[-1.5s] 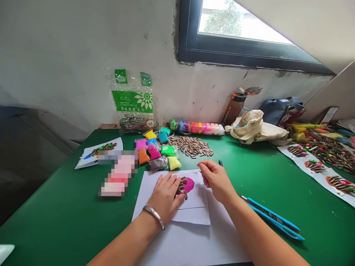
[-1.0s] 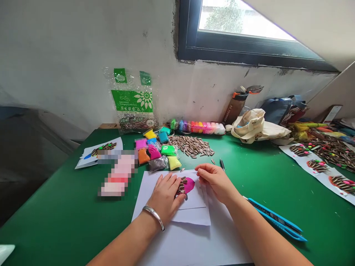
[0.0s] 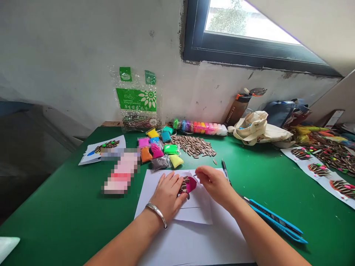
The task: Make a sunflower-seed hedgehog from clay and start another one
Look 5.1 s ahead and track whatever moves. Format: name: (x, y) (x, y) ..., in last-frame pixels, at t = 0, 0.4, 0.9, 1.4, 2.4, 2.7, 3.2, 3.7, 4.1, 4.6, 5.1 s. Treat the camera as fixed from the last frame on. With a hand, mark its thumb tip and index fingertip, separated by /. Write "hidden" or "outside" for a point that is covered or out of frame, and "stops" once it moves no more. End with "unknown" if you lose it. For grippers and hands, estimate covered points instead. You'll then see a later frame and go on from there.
striped sunflower seed: (195, 176) (192, 181) (188, 180) (189, 180) (189, 180) (189, 180) (189, 181) hidden hidden hidden hidden
striped sunflower seed: (215, 162) (215, 162) (215, 162) (215, 162) (215, 162) (215, 162) (215, 162) (214, 161) (211, 160) (204, 169) (190, 183)
right hand: (198, 173)/(196, 177) (196, 183)/(192, 186) (194, 182)/(188, 182) (193, 182)/(189, 184) (193, 182)/(192, 186) (194, 182)/(193, 189) (194, 181)/(193, 186) (216, 165)/(215, 169) (214, 165)/(214, 168) (204, 170)/(203, 173) (193, 184)/(189, 187)

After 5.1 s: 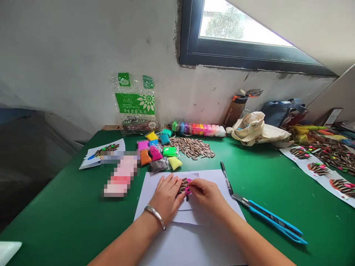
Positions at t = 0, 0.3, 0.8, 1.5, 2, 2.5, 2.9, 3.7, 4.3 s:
striped sunflower seed: hidden hidden hidden hidden hidden (193, 154) (196, 175) (188, 187) (190, 189)
right hand: (192, 186)/(187, 189) (191, 185)/(186, 187) (189, 186)/(188, 194) (192, 187)/(190, 193) (204, 169)/(200, 172) (197, 160)/(194, 162) (198, 175)/(196, 178) (192, 189)/(190, 196) (193, 192)/(192, 195)

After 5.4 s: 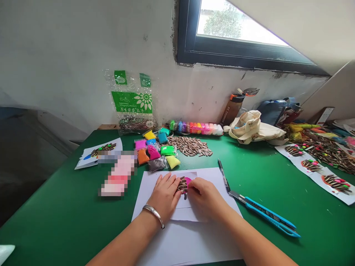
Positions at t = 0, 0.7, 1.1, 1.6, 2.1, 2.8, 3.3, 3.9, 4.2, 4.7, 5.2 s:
right hand: (193, 188)/(190, 193) (187, 153)/(184, 156) (194, 157)/(189, 159) (199, 180)/(190, 179) (197, 176)/(192, 175) (192, 176)/(188, 179) stops

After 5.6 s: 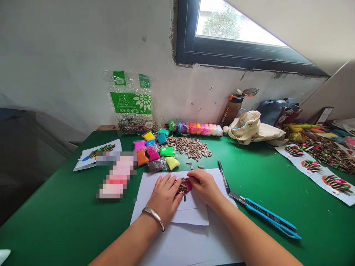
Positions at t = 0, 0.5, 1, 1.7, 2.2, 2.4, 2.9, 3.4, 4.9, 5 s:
striped sunflower seed: (191, 167) (190, 167) (189, 180) (188, 179) (186, 180) (188, 179) (187, 180) hidden hidden hidden
striped sunflower seed: (200, 167) (200, 167) (200, 167) (200, 167) (200, 167) (200, 167) (200, 167) (201, 165) (188, 183) (187, 183)
right hand: (192, 177)/(187, 177) (192, 165)/(191, 170) (196, 178)/(191, 180) (193, 179)/(190, 183) (191, 180)/(190, 185) (193, 180)/(192, 182) (193, 180)/(193, 186) (204, 166)/(200, 165) (193, 182)/(192, 186) (192, 182)/(192, 187)

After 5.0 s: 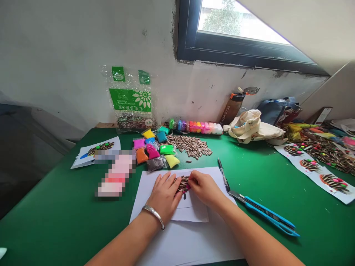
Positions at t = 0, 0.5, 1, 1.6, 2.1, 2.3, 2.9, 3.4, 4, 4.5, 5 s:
striped sunflower seed: (189, 161) (189, 161) (189, 161) (188, 159) (195, 165) (192, 184) (189, 183) (187, 184) (190, 185) stops
right hand: (192, 181)/(191, 185) (194, 180)/(194, 185) (193, 181)/(191, 186) (191, 161)/(189, 165) (197, 166)/(194, 168) (196, 184)/(193, 186) (193, 183)/(189, 186) (191, 184)/(190, 191) (193, 183)/(194, 190) stops

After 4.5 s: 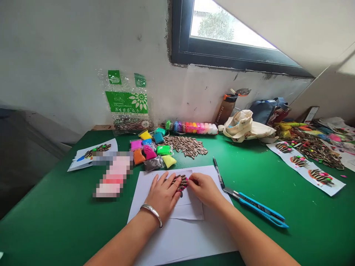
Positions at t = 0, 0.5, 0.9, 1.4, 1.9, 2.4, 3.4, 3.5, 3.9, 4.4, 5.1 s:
striped sunflower seed: hidden hidden hidden hidden (182, 153) (190, 187) (185, 186) stops
right hand: (190, 180)/(190, 187) (190, 181)/(190, 187) (193, 178)/(192, 183) (191, 157)/(187, 158) (185, 154)/(184, 158) (195, 188)/(190, 188) (189, 185)/(188, 190) stops

